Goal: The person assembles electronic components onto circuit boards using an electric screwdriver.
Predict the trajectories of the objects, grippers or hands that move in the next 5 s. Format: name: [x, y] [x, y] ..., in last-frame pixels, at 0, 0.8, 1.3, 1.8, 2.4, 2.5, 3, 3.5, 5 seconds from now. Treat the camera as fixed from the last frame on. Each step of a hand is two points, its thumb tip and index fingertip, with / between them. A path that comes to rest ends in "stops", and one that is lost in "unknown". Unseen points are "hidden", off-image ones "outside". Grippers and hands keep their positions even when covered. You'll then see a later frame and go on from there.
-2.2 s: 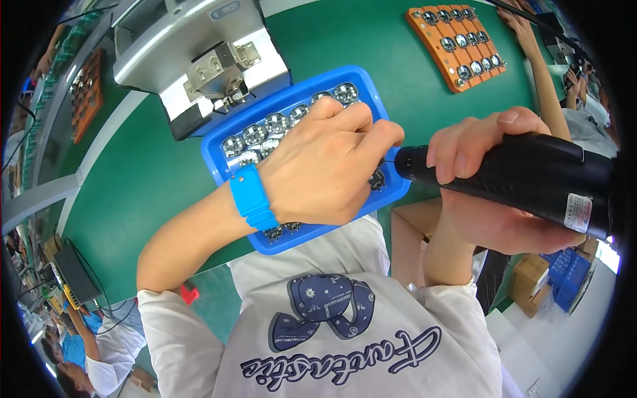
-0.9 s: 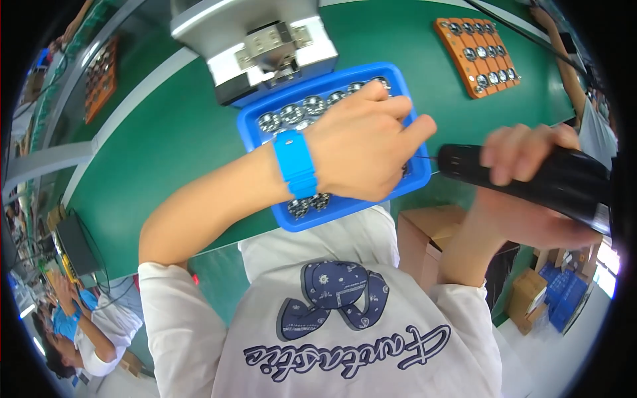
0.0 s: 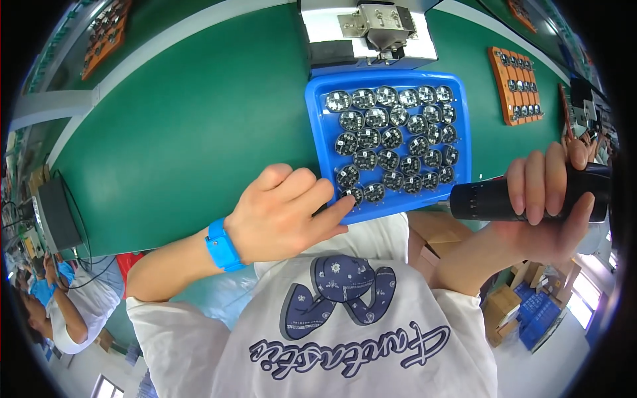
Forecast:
black electric screwdriver: [538, 196] [537, 179] [556, 91] outside [477, 227] [469, 227] [456, 232] [456, 221] [509, 9]
left hand: [329, 228]/[345, 203] [321, 204]/[346, 186] [332, 228]/[352, 192] [333, 209]/[352, 186] [334, 206]/[354, 187] [336, 203]/[353, 188] [338, 195]/[351, 187] [334, 202]/[356, 188] [341, 218]/[354, 194]
right hand: [589, 210]/[577, 154] [597, 206]/[585, 129] unknown

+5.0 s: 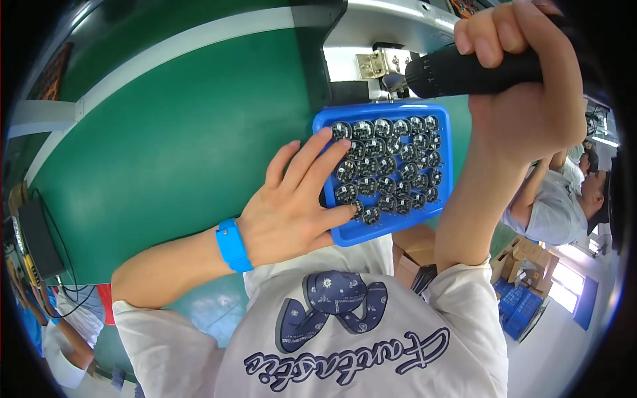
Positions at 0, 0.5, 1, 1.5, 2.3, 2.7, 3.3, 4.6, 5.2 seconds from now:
black electric screwdriver: [506, 65] [448, 272] [437, 259] [422, 282] [500, 65] [508, 224] [467, 248] [521, 136] [511, 207]
left hand: [333, 238]/[345, 216] [332, 228]/[344, 210] [332, 231]/[347, 211] [335, 218]/[342, 207] [329, 223]/[338, 217] [343, 223]/[354, 218] [339, 226]/[353, 218] [347, 221]/[354, 216] [349, 223]/[362, 215]
right hand: [585, 113]/[575, 94] [468, 297]/[500, 264] [442, 266]/[474, 235] [387, 286]/[436, 269] [578, 172]/[580, 129] [538, 233]/[553, 195] [474, 250]/[497, 220] [574, 128]/[567, 110] [554, 226]/[567, 185]

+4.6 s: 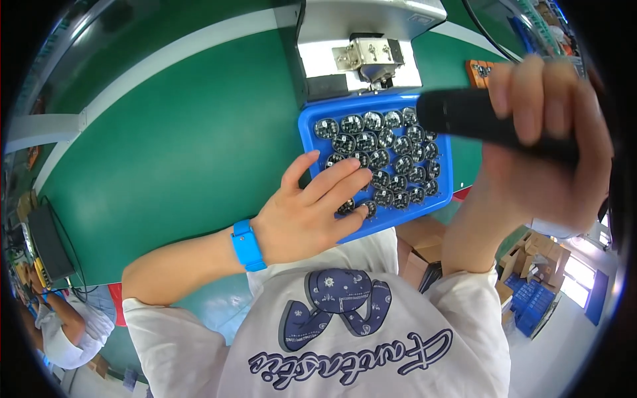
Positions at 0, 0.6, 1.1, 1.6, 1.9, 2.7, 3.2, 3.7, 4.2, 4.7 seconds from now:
black electric screwdriver: [520, 121] [510, 200] [456, 265] [442, 266] [438, 287] [529, 81] [530, 168] [496, 227] [488, 228] [484, 221]
left hand: [348, 219]/[354, 213] [350, 220]/[362, 212] [345, 227]/[360, 210] [347, 226]/[354, 212] [351, 234]/[356, 210] [349, 221]/[356, 209] [348, 221]/[365, 212] [335, 222]/[369, 199] [339, 220]/[374, 199] [341, 221]/[372, 201]
right hand: [577, 110]/[568, 89] [559, 221]/[572, 173] [470, 278]/[496, 245] [437, 264]/[470, 243] [397, 276]/[442, 263] unknown

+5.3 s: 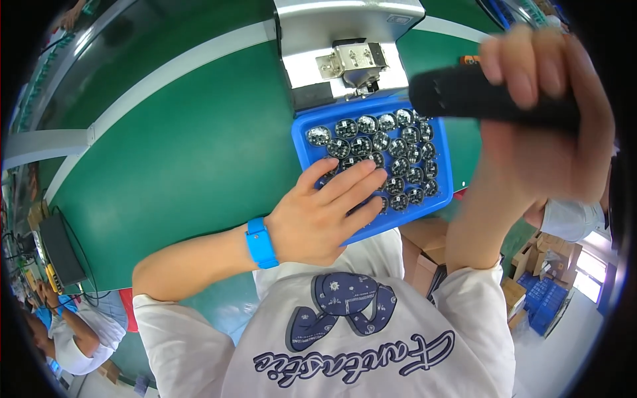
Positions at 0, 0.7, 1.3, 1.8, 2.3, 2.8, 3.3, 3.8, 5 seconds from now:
black electric screwdriver: [516, 99] [502, 230] [467, 234] [456, 260] [512, 232] [474, 42] [514, 228] [506, 225] [496, 225]
left hand: [344, 231]/[372, 206] [346, 223]/[370, 200] [348, 221]/[373, 202] [346, 226]/[367, 208] [345, 230]/[370, 209] [350, 233]/[372, 215] [347, 231]/[384, 205] [360, 230]/[380, 209] [355, 233]/[392, 210]
right hand: [576, 95]/[559, 63] [539, 237]/[557, 197] [462, 222]/[486, 187] [413, 243]/[451, 230] [507, 227]/[535, 175] outside [514, 215]/[533, 184] [496, 212]/[521, 185] [475, 219]/[505, 201]

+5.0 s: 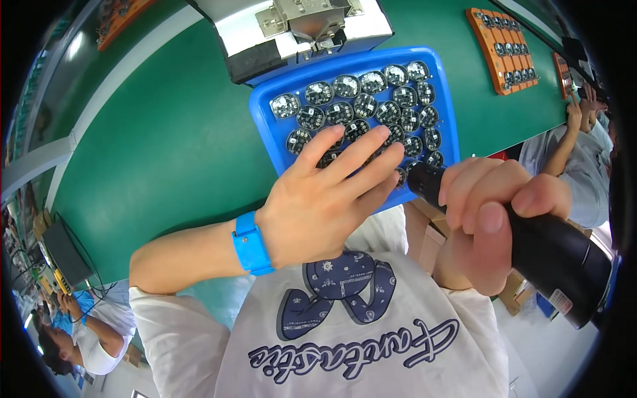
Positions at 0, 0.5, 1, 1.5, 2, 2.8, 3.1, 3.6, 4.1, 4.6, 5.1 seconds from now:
black electric screwdriver: [510, 229] [529, 220] hidden [538, 268] [499, 247] [481, 277] [508, 252] outside [553, 219] [536, 208] [521, 229]
left hand: [345, 212]/[387, 185] [356, 213]/[383, 175] [360, 211]/[388, 178] [354, 201]/[388, 177] [348, 201]/[385, 177] [354, 205]/[386, 177] [354, 204]/[388, 175] [366, 208]/[382, 179] [360, 202]/[407, 177] [367, 195]/[403, 172] [366, 193]/[404, 171]
right hand: [482, 218]/[525, 197] [484, 181]/[525, 155] unknown

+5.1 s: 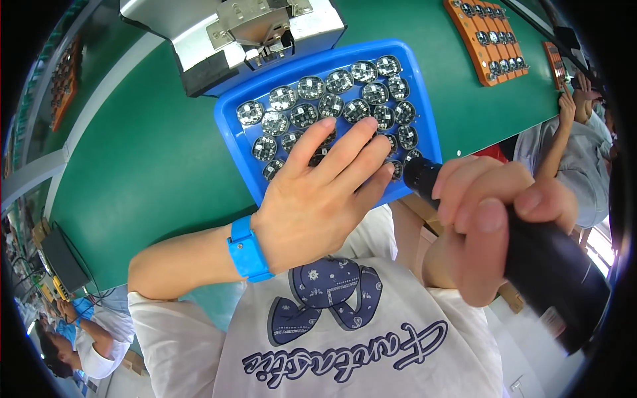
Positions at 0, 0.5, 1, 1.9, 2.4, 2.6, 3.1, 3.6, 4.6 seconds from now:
black electric screwdriver: [508, 239] [510, 212] [572, 115] hidden [561, 234] [534, 242] [510, 219] [505, 232] [568, 253]
left hand: [347, 198]/[386, 174] [349, 195]/[383, 172] [365, 195]/[382, 167] [361, 196]/[382, 165] [361, 200]/[385, 171] [355, 210]/[385, 172] [357, 214]/[381, 174] [360, 209]/[378, 170] [372, 208]/[382, 171]
right hand: [490, 206]/[531, 192] [469, 173]/[512, 163] unknown

